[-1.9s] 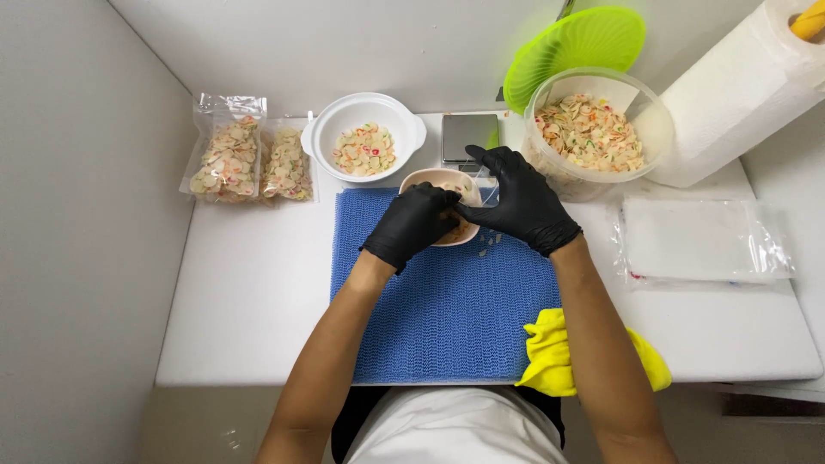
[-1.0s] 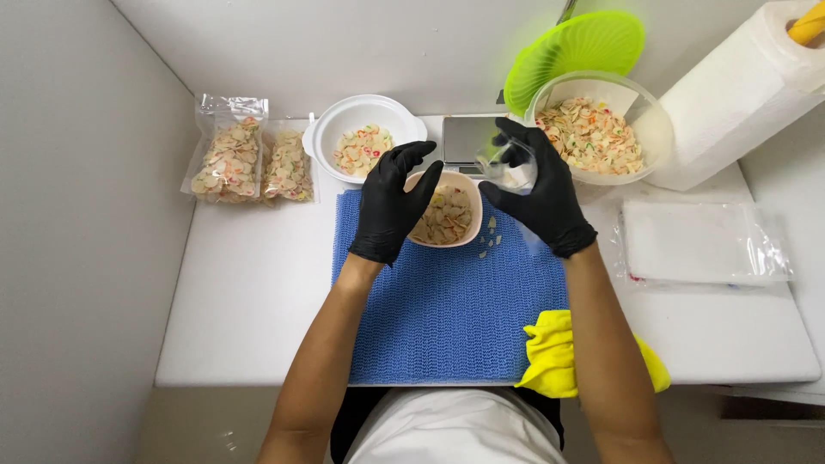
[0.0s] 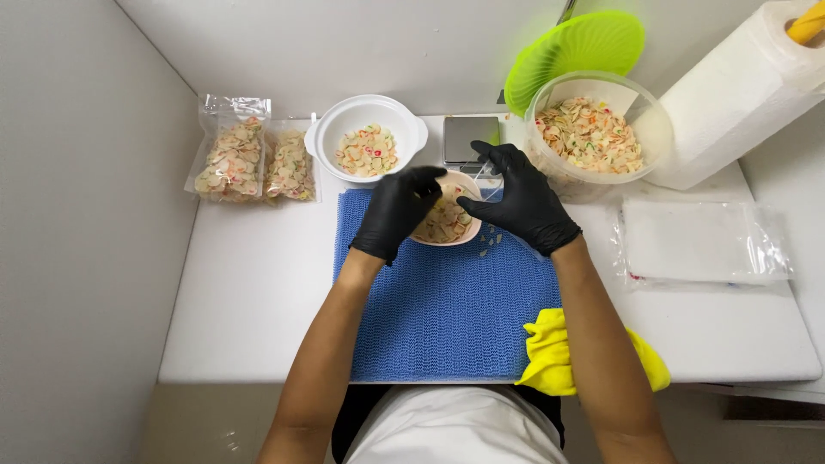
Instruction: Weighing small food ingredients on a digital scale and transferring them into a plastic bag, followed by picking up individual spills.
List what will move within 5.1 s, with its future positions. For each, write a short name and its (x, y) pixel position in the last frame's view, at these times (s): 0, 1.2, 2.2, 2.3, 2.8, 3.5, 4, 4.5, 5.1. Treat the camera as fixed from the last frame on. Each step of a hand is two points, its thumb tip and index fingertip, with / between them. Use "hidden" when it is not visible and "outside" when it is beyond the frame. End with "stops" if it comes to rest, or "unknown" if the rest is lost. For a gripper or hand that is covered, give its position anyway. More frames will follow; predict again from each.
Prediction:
left hand: (443, 197)/(446, 179) (438, 190)/(443, 170) (438, 199)/(440, 172) (437, 203)/(441, 174) (440, 175)/(443, 154) (437, 190)/(441, 180) (466, 168)/(470, 150) (441, 204)/(438, 183) (431, 188)/(433, 180)

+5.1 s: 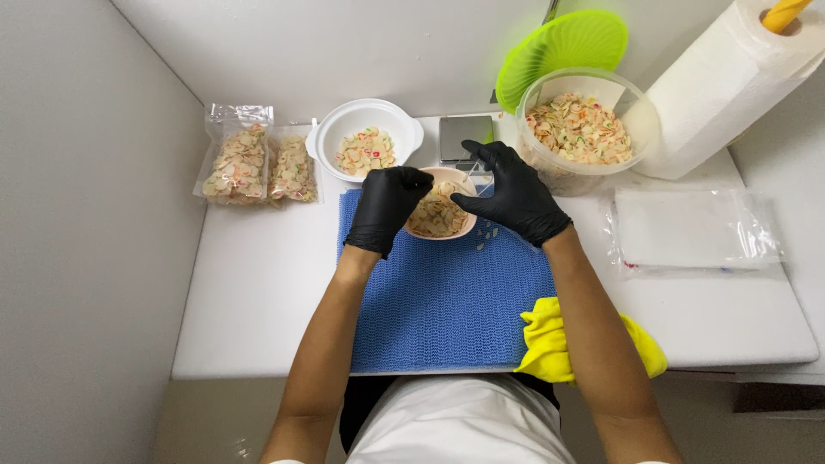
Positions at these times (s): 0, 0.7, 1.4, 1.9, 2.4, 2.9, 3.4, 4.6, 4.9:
small clear plastic zip bag: (478, 183) (480, 183) (477, 183) (478, 183) (476, 183) (476, 183) (476, 184) (492, 172) (478, 185)
left hand: (427, 183)/(429, 175) (439, 206)/(443, 184) (431, 176)/(433, 171) (437, 207)/(443, 182) (430, 195)/(433, 182) (431, 169)/(443, 145) (439, 203)/(447, 192) (440, 196)/(437, 174) (451, 209)/(450, 199)
right hand: (454, 199)/(463, 141) (455, 197)/(466, 139) (450, 200)/(463, 143) (455, 197)/(464, 140) (453, 201)/(462, 144) (452, 199)/(462, 140) (451, 201)/(462, 143) (460, 187)/(478, 121) (452, 204)/(460, 150)

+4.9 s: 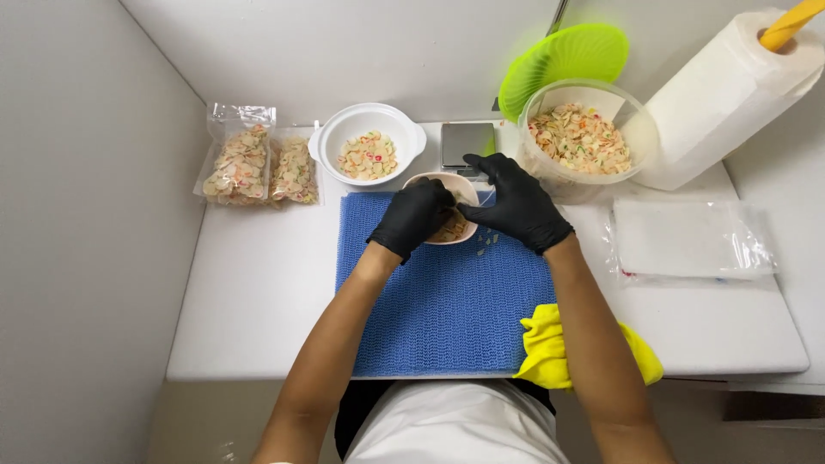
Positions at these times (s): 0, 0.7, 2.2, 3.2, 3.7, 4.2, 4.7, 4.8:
left hand: (452, 214)/(452, 205) (443, 171)/(447, 163) (442, 170)/(444, 156) (459, 176)/(460, 169) (448, 214)/(450, 204) (436, 192)/(441, 186) (434, 177)/(444, 164) (440, 204)/(443, 184)

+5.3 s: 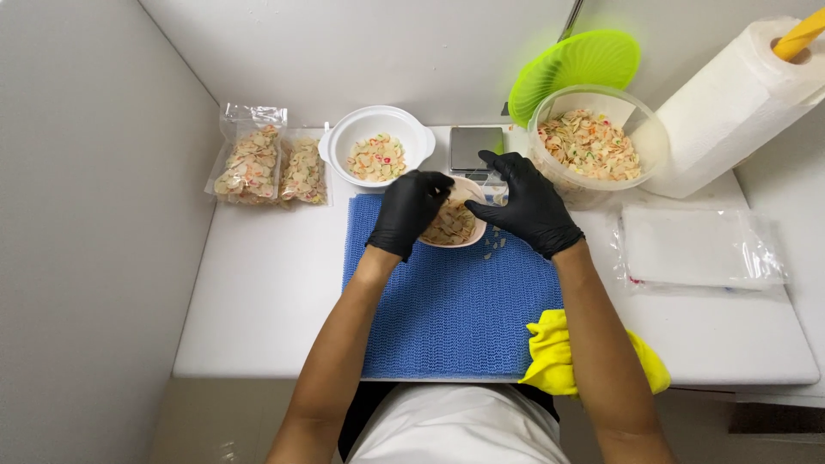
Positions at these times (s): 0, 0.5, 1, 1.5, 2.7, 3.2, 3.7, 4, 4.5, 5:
left hand: (446, 192)/(450, 185) (452, 214)/(457, 188) (455, 169)/(457, 153) (455, 213)/(464, 176) (467, 231)/(461, 215) (451, 214)/(451, 204) (447, 192)/(448, 188) (462, 181)/(470, 166) (455, 216)/(462, 202) (447, 177)/(450, 165)

